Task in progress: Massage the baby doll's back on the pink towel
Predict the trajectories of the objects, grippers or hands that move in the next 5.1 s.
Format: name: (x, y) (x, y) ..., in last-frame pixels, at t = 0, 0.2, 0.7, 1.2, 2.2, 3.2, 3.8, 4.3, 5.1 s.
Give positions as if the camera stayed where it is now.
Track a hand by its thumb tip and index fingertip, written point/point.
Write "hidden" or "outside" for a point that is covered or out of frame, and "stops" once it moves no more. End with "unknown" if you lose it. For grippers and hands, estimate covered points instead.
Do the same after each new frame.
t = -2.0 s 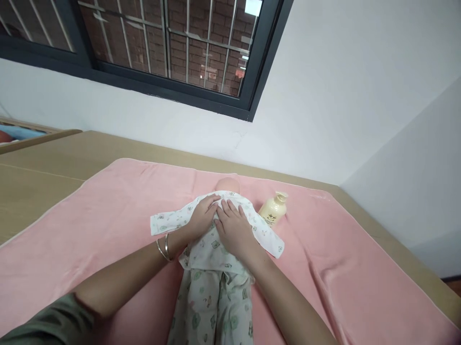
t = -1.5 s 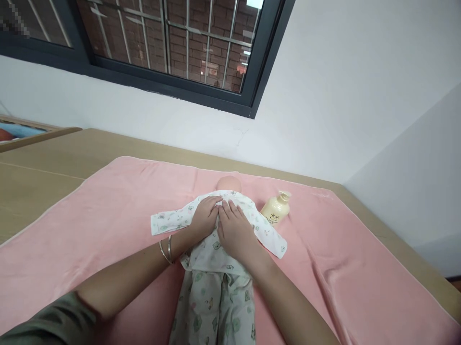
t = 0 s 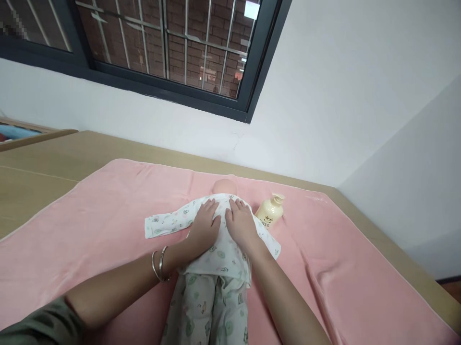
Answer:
right hand: (228, 209)/(230, 200) (222, 217)/(225, 204) (225, 214)/(230, 202) (227, 214)/(230, 199) (227, 211)/(229, 199) (221, 222)/(222, 210) (225, 211)/(231, 200) (222, 217)/(224, 206) (227, 209)/(232, 202)

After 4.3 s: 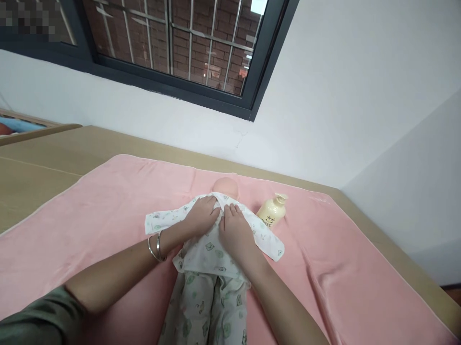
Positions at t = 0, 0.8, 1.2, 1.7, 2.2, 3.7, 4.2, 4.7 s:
left hand: (218, 206)/(219, 205) (220, 220)/(222, 207) (217, 214)/(219, 214) (218, 208)/(219, 200) (218, 210)/(219, 214) (219, 208)/(218, 201) (216, 207)/(219, 200) (214, 205)/(219, 201)
right hand: (224, 215)/(226, 204) (229, 208)/(234, 200) (226, 216)/(227, 204) (227, 207)/(232, 200) (224, 217)/(226, 210) (224, 207)/(229, 201) (227, 206)/(230, 199) (224, 210)/(226, 198)

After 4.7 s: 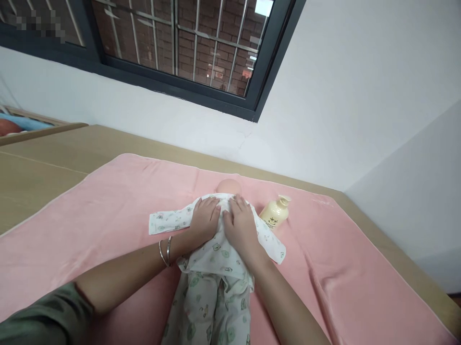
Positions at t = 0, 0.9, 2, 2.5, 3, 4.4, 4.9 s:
left hand: (216, 205)/(222, 202) (217, 202)/(221, 199) (257, 182)/(270, 186) (231, 189)/(247, 193) (226, 188)/(243, 188) unknown
right hand: (227, 210)/(229, 198) (227, 210)/(229, 199) (268, 194)/(272, 189) (264, 186)/(269, 190) (241, 192)/(247, 182) (176, 321)/(203, 248) unknown

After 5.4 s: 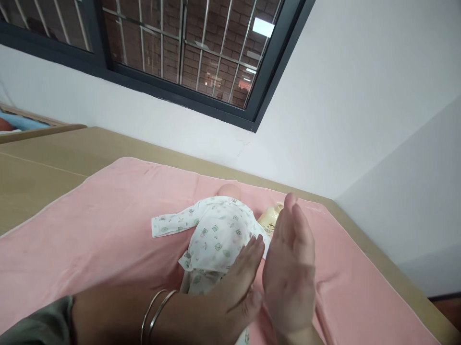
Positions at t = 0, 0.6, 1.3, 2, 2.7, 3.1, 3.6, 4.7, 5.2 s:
right hand: (294, 247)/(295, 202) (223, 215)/(227, 202) (226, 218)/(227, 206) (230, 214)/(229, 206) (232, 213)/(233, 209) (226, 221)/(228, 213) (232, 214)/(233, 211) stops

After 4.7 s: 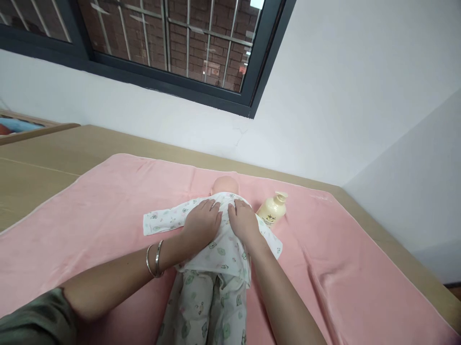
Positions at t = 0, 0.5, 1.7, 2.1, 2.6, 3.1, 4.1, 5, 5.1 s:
left hand: (219, 211)/(220, 205) (221, 217)/(224, 210) (220, 216)/(221, 205) (217, 207)/(218, 209) (219, 211)/(218, 202) (218, 209)/(217, 211) (221, 216)/(220, 218) (219, 211)/(218, 213) (219, 210)/(218, 212)
right hand: (231, 203)/(231, 205) (229, 205)/(230, 202) (232, 205)/(229, 202) (225, 212)/(224, 209) (229, 204)/(230, 206) (226, 210)/(226, 214) (230, 205)/(230, 210) (223, 214)/(223, 211) (224, 213)/(223, 212)

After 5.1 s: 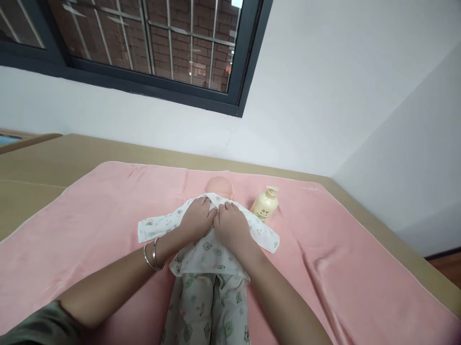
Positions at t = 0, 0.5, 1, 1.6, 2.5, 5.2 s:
baby doll in patterned pajamas: (210, 250) (213, 249) (213, 250) (212, 249) (215, 250) (222, 251)
left hand: (214, 209)/(214, 211) (215, 206)/(213, 198) (212, 205)/(214, 199) (209, 207)/(213, 199) (218, 214)/(222, 206) unknown
right hand: (219, 211)/(218, 211) (223, 203)/(226, 204) (223, 204)/(223, 188) (219, 208)/(218, 195) (237, 199)/(232, 184) (124, 327)/(129, 272)

